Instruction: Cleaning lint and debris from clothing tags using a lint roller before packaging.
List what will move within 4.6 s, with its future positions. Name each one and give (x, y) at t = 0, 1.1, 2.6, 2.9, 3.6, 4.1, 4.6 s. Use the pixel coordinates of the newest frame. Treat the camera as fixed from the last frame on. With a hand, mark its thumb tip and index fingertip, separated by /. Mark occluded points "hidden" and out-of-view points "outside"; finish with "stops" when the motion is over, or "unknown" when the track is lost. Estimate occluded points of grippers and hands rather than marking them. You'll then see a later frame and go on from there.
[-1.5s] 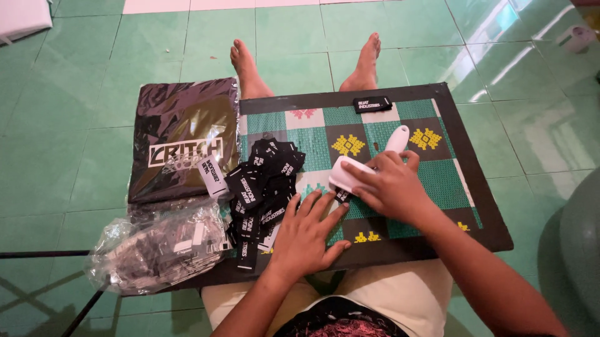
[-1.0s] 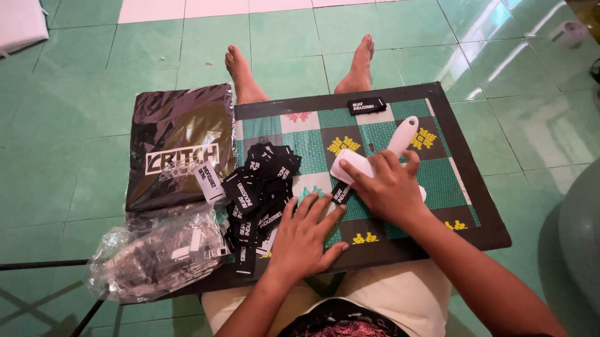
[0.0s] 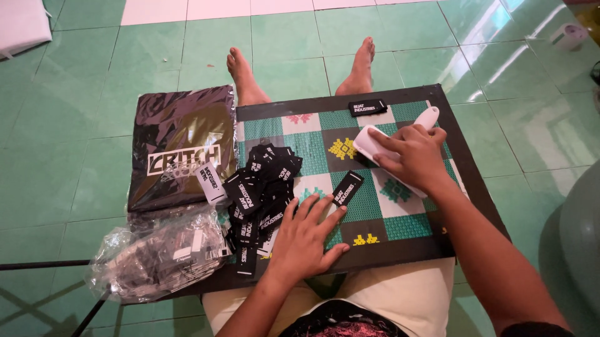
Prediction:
white lint roller: (400, 157) (388, 173) (391, 167) (400, 158) (383, 176) (395, 161) (385, 175)
right hand: (377, 157)/(371, 134) (360, 177)/(348, 161) (359, 180)/(344, 159) (370, 165)/(357, 144) (355, 187)/(339, 169) (364, 168)/(352, 151) (363, 171)/(347, 148)

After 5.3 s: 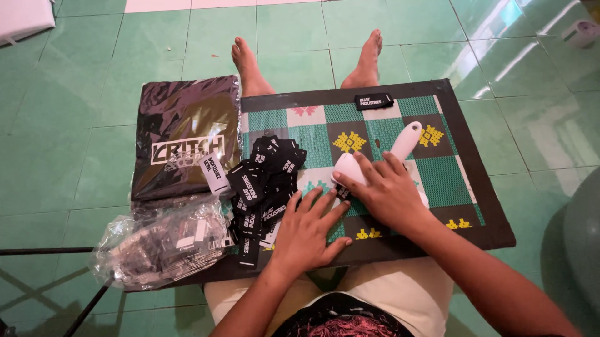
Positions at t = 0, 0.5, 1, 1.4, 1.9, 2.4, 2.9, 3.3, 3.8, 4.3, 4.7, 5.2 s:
white lint roller: (383, 180) (386, 173) (392, 165) (398, 160) (405, 159) (406, 159) (406, 159) (406, 159) (406, 159) (406, 160) (405, 158) (383, 172)
left hand: (353, 241)/(348, 205) (353, 242)/(349, 204) (353, 241)/(349, 203) (353, 241)/(349, 203) (352, 242)/(350, 203) (338, 226)/(328, 197) (329, 224)/(329, 197) (330, 224)/(331, 197) (338, 229)/(337, 206) (344, 232)/(344, 203) stops
right hand: (354, 188)/(336, 173) (357, 182)/(340, 169) (363, 172)/(347, 160) (374, 167)/(359, 149) (382, 161)/(366, 142) (345, 200)/(350, 179) (343, 215)/(349, 195) (346, 221)/(351, 199) (350, 214)/(353, 190) (384, 163)/(379, 134) (381, 169)/(376, 137) (360, 183)/(355, 147)

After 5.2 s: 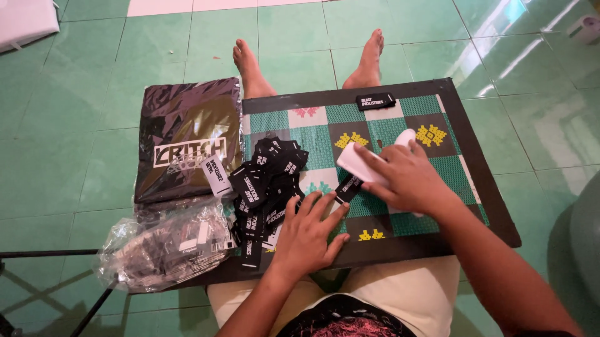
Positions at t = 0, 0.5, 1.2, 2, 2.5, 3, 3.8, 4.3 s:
white lint roller: (385, 173) (373, 188) (380, 184) (393, 165) (407, 155) (385, 181) (381, 182) (392, 171)
black clothing tag with white lettering: (350, 188) (341, 198) (344, 195) (351, 187) (352, 186) (346, 193) (344, 194) (349, 188)
right hand: (362, 184)/(356, 148) (351, 199)/(340, 167) (354, 191)/(339, 172) (367, 175)/(354, 156) (383, 163)/(371, 140) (363, 191)/(348, 166) (356, 194)/(339, 174) (365, 179)/(351, 160)

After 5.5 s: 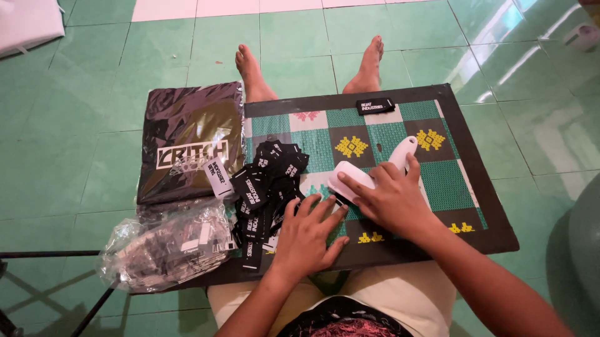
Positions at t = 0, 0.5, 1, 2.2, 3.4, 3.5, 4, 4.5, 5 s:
white lint roller: (378, 188) (382, 185) (391, 176) (391, 177) (399, 167) (401, 165) (379, 190) (387, 181) (396, 174)
black clothing tag with white lettering: (342, 199) (345, 197) (349, 192) (351, 190) (352, 190) (352, 190) (344, 198) (348, 194) (351, 191)
right hand: (356, 198)/(341, 176) (358, 195)/(341, 177) (366, 184)/(352, 168) (373, 174)/(362, 152) (376, 174)/(360, 157) (379, 172)/(364, 153) (361, 196)/(348, 173) (364, 192)/(349, 173) (370, 182)/(355, 166)

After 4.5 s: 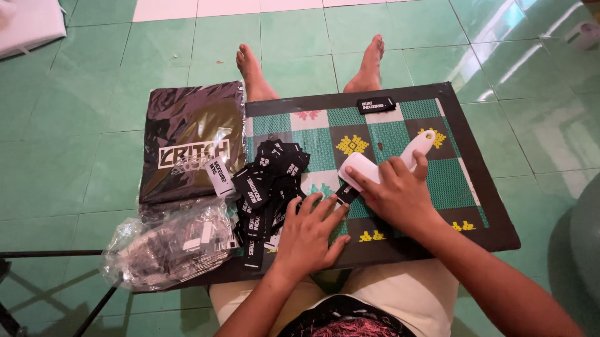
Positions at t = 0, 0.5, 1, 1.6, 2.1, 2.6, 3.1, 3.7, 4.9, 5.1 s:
white lint roller: (388, 180) (397, 173) (403, 166) (380, 185) (388, 179) (398, 169) (408, 159) (406, 161) (411, 158) (411, 158)
black clothing tag with white lettering: (349, 193) (352, 190) (352, 188) (343, 198) (347, 194) (352, 189) (352, 188) (353, 188) (340, 199) (339, 205)
left hand: (349, 238)/(348, 207) (350, 238)/(348, 207) (351, 238)/(348, 208) (349, 237)/(346, 207) (349, 237)/(347, 208) (349, 237)/(347, 207) (349, 238)/(347, 208) (349, 238)/(347, 207) (340, 222)/(337, 192) (342, 208)/(335, 186)
right hand: (365, 190)/(350, 172) (371, 180)/(356, 164) (377, 173)/(365, 157) (359, 198)/(344, 178) (364, 188)/(347, 173) (374, 178)/(358, 161) (386, 164)/(375, 144) (397, 156)/(398, 129) (357, 191)/(356, 189) (354, 199)/(354, 198)

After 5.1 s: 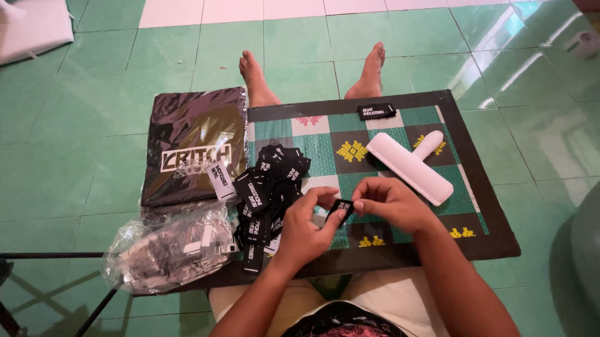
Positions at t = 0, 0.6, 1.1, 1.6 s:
left hand: (343, 214)/(337, 192) (333, 203)/(330, 190) (327, 204)/(329, 214) (328, 207)/(329, 209)
right hand: (355, 205)/(355, 204) (356, 226)/(354, 218) (363, 217)/(359, 206) (363, 219)/(357, 209)

